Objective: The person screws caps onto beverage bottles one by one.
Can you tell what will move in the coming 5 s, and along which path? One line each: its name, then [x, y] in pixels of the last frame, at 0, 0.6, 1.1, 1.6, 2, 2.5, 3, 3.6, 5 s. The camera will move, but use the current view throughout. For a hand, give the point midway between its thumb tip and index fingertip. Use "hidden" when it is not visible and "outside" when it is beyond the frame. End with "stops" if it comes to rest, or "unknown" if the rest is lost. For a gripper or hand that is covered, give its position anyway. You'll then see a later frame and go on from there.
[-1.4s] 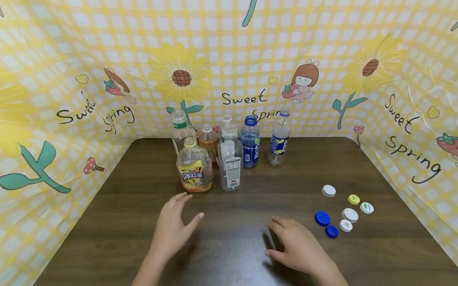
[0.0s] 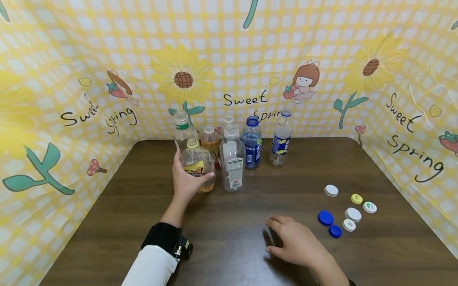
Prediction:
large iced tea bottle with yellow label: [197, 168] [197, 166] [196, 168] [194, 172] [196, 180] [209, 193] [229, 205] [245, 222] [247, 222]
left hand: [189, 159] [190, 159] [190, 161] [188, 166] [189, 174] [201, 186] [221, 198] [237, 213] [239, 213]
right hand: [259, 233] [260, 233] [260, 234] [262, 234] [263, 236] [264, 237] [266, 236] [269, 234] [323, 186]

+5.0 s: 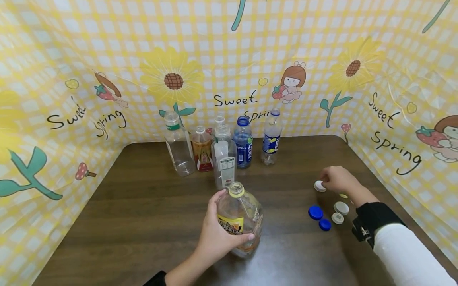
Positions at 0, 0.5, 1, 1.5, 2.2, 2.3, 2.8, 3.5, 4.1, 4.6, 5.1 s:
large iced tea bottle with yellow label: [240, 218] [239, 217] [238, 217] [238, 217] [238, 218] [237, 216] [240, 211] [242, 203] stops
yellow bottle cap: [344, 195] [344, 195] hidden hidden [332, 189] [329, 186] [289, 175] [247, 169] [243, 171] stops
left hand: [232, 211] [233, 209] [232, 209] [231, 209] [231, 209] [231, 209] [232, 202] [235, 198] stops
right hand: [312, 182] [330, 185] [336, 190] [333, 192] [324, 189] [320, 187] [279, 177] [237, 172] [233, 176] [233, 176] [230, 173]

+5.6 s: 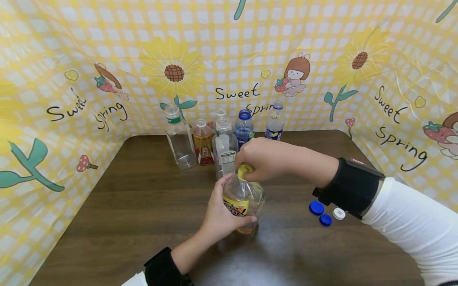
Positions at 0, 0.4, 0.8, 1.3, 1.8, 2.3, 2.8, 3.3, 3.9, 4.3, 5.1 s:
right hand: [235, 174] [231, 174] [236, 176] [236, 177] [239, 177] [239, 176] [239, 175] [239, 176] [238, 175] [249, 171] [262, 195]

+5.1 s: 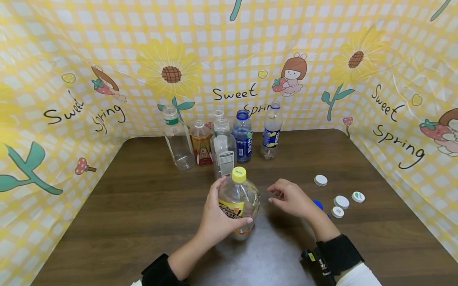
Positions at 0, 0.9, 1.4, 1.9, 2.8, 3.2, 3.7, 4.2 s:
large iced tea bottle with yellow label: [239, 203] [194, 201] [128, 193] [101, 192] stops
yellow bottle cap: [239, 173] [186, 173] [114, 166] [81, 164] stops
left hand: [231, 195] [185, 197] [118, 187] [91, 182] [85, 182] [101, 166] [161, 141] [167, 137]

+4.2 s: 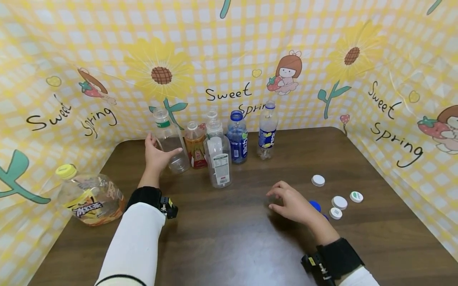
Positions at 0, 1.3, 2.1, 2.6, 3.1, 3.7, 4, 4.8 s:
clear bottle with green neck band: [170, 142] [170, 149] [179, 165] [192, 179] [210, 196] [217, 200] stops
left hand: [159, 139] [161, 144] [170, 160] [183, 176] [201, 192] [209, 196] stops
right hand: [261, 200] [262, 201] [264, 202] [264, 203] [263, 204] [263, 204] [273, 194] [306, 177]

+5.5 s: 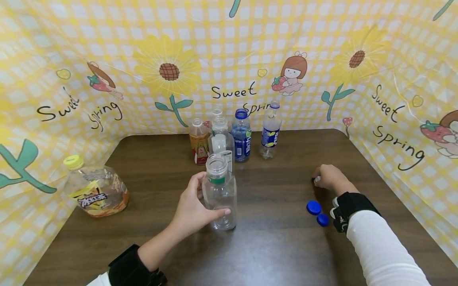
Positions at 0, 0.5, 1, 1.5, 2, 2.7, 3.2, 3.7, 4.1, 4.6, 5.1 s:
clear bottle with green neck band: [220, 195] [222, 195] [224, 197] [229, 197] [232, 197] [234, 198] [237, 200] stops
plain white bottle cap: [318, 180] [308, 178] [288, 174] [250, 152] [232, 162] [233, 163] [237, 165] [240, 163] stops
left hand: [213, 191] [214, 191] [216, 192] [222, 193] [225, 193] [227, 194] [229, 195] stops
right hand: [307, 181] [296, 179] [275, 174] [236, 157] [221, 165] [221, 166] [224, 168] [232, 169] stops

